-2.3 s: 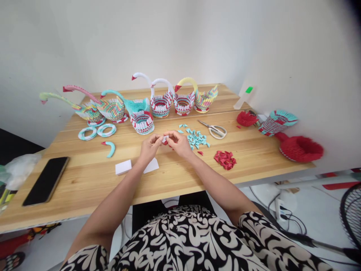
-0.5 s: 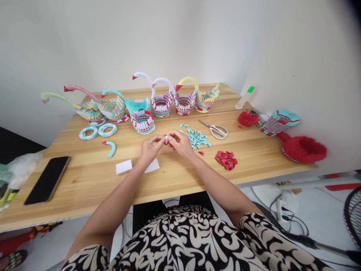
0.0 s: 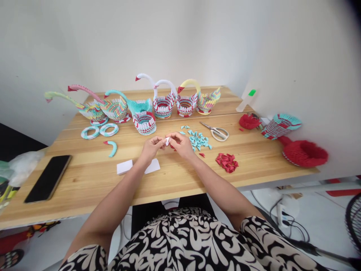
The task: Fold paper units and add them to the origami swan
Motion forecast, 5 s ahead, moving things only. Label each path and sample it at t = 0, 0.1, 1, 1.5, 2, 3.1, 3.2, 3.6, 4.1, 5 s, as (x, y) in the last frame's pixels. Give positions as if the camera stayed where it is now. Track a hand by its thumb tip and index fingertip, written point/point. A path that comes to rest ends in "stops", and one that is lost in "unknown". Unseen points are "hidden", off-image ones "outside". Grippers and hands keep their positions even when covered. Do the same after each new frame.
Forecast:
left hand: (168, 139)/(166, 142) (167, 139)/(165, 143) (166, 139)/(164, 145) (166, 140)/(164, 145) (167, 140)/(165, 143) (167, 143)/(167, 137) (167, 143)/(168, 137) (166, 143)/(168, 134) (167, 143)/(168, 135) (163, 141)/(165, 132)

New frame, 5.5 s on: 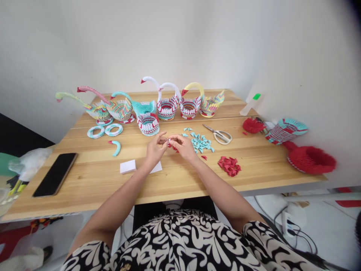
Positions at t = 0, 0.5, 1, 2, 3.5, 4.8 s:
left hand: (168, 142)/(167, 133) (168, 143)/(168, 133) (165, 138)/(165, 130) (166, 141)/(167, 145) stops

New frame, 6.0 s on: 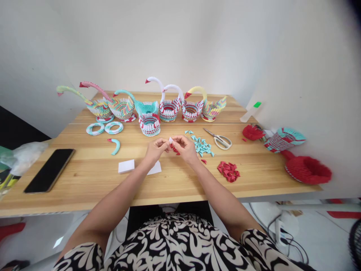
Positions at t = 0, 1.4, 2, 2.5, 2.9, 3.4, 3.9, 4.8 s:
small white folded paper unit: (170, 141) (172, 141) (172, 141) (172, 141) (173, 143) (173, 142) (178, 138) hidden
left hand: (171, 142)/(170, 146) (170, 143)/(171, 142) (172, 143)/(172, 144) (172, 143)/(170, 143) (173, 144)/(171, 145) (174, 144)/(171, 146) (157, 132)/(158, 136) (148, 135)/(145, 124)
right hand: (172, 142)/(170, 140) (173, 140)/(173, 143) (173, 142)/(172, 143) (173, 142)/(172, 142) (174, 143)/(173, 144) (175, 141)/(174, 145) (177, 136)/(178, 138) (162, 121)/(164, 123)

